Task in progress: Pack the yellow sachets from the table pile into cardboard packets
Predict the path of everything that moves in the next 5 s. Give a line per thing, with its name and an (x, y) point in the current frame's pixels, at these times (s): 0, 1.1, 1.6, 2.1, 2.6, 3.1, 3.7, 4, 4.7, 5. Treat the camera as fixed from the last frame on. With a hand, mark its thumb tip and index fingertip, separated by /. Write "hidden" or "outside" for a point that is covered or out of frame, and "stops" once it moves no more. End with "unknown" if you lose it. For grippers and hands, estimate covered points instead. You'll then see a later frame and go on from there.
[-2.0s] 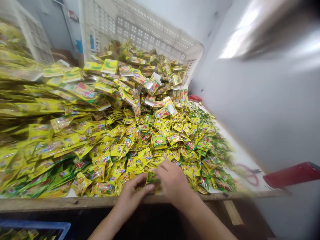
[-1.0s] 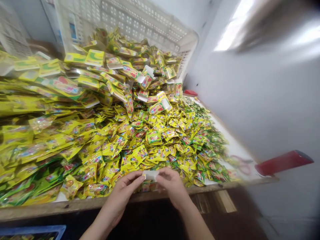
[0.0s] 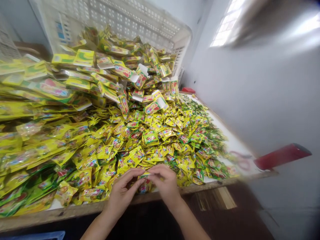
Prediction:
yellow cardboard packet: (153, 107) (153, 107) (153, 107) (153, 107) (153, 107) (153, 107) (153, 107) (153, 107) (154, 157) (153, 178)
small bunch of yellow-green sachets: (150, 138) (149, 138) (150, 139) (169, 168) (163, 178) (160, 182) (163, 166) (169, 166) (185, 168) (167, 168)
right hand: (149, 177)/(148, 173) (149, 148)/(146, 136) (146, 143)/(148, 134) (169, 170)/(168, 166) (166, 179)/(166, 179) (165, 183)/(163, 181) (164, 170)/(166, 162) (169, 171)/(169, 172) (183, 167)/(180, 165) (164, 167)/(162, 165)

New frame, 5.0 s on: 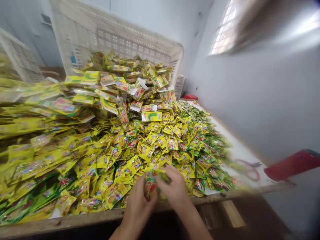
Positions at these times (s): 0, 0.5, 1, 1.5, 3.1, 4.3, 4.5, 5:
small bunch of yellow-green sachets: (162, 176) (148, 182) hidden hidden hidden hidden hidden hidden
small bunch of yellow sachets: hidden hidden hidden hidden (169, 184) (166, 176) (167, 178) (173, 182)
left hand: (154, 188)/(148, 172) (151, 190)/(154, 179) (144, 183)/(150, 177) (144, 179)/(145, 173) (127, 198)/(128, 195) (165, 179)/(162, 172) (168, 181)/(169, 173) (159, 114)/(160, 109)
right hand: (159, 175)/(156, 173) (153, 181)/(151, 182) (158, 178)/(157, 176) (149, 177)/(148, 176) (172, 179)/(173, 172) (169, 177)/(172, 178) (169, 180)/(168, 174) (172, 186)/(171, 184)

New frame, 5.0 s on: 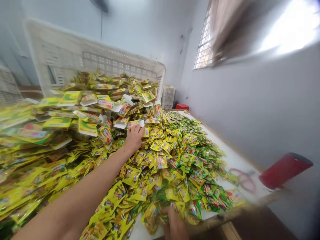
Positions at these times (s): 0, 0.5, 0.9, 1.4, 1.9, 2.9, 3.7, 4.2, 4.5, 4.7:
yellow cardboard packet: (140, 132) (137, 170) (134, 219) (134, 226) (137, 224) stops
small bunch of yellow sachets: (165, 212) (157, 219) (149, 226) (130, 225) (128, 228) (134, 219) hidden hidden hidden hidden
right hand: (163, 217)/(162, 216) outside/(138, 236) (146, 228)/(145, 222) (138, 231)/(131, 230) (141, 228)/(126, 225) (137, 219)/(131, 222) (133, 229)/(135, 230) (136, 221)/(137, 214) (138, 208)/(137, 206) (138, 210)/(139, 205)

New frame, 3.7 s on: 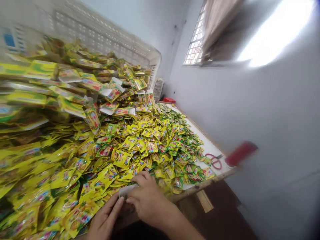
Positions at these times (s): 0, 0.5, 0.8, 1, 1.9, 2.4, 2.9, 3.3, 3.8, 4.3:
small bunch of yellow sachets: hidden hidden hidden hidden hidden hidden hidden hidden (154, 175) (128, 191)
left hand: (124, 198)/(127, 188) (127, 196)/(130, 183) (125, 186)/(127, 181) (127, 187)/(129, 180) (127, 200)/(130, 190) (125, 198)/(127, 189) (126, 201)/(130, 192) (127, 201)/(129, 189) unknown
right hand: (127, 201)/(128, 201) (129, 195)/(128, 190) (131, 184)/(128, 183) (131, 185)/(131, 182) (132, 191)/(130, 190) (135, 190)/(131, 193) (133, 197)/(128, 198) (149, 190)/(143, 181) (157, 172)/(155, 172) (137, 188)/(131, 185)

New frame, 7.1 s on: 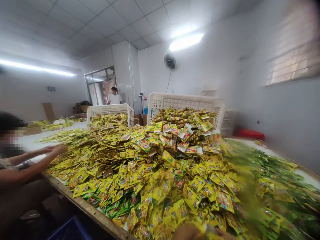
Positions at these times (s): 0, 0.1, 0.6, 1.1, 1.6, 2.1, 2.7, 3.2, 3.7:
yellow cardboard packet: hidden hidden (196, 237) outside (190, 237) outside stops
small bunch of yellow sachets: hidden hidden (207, 227) (195, 225) (190, 224) (191, 224) hidden hidden hidden

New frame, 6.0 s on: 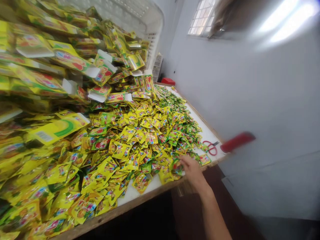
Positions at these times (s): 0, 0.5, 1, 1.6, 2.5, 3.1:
yellow cardboard packet: (59, 129) (59, 129) (65, 126) (130, 178) (131, 190) (124, 190)
small bunch of yellow-green sachets: (176, 166) (165, 176) (155, 171) (142, 164) hidden hidden
right hand: (182, 161)/(177, 160) (169, 178)/(165, 177) unknown

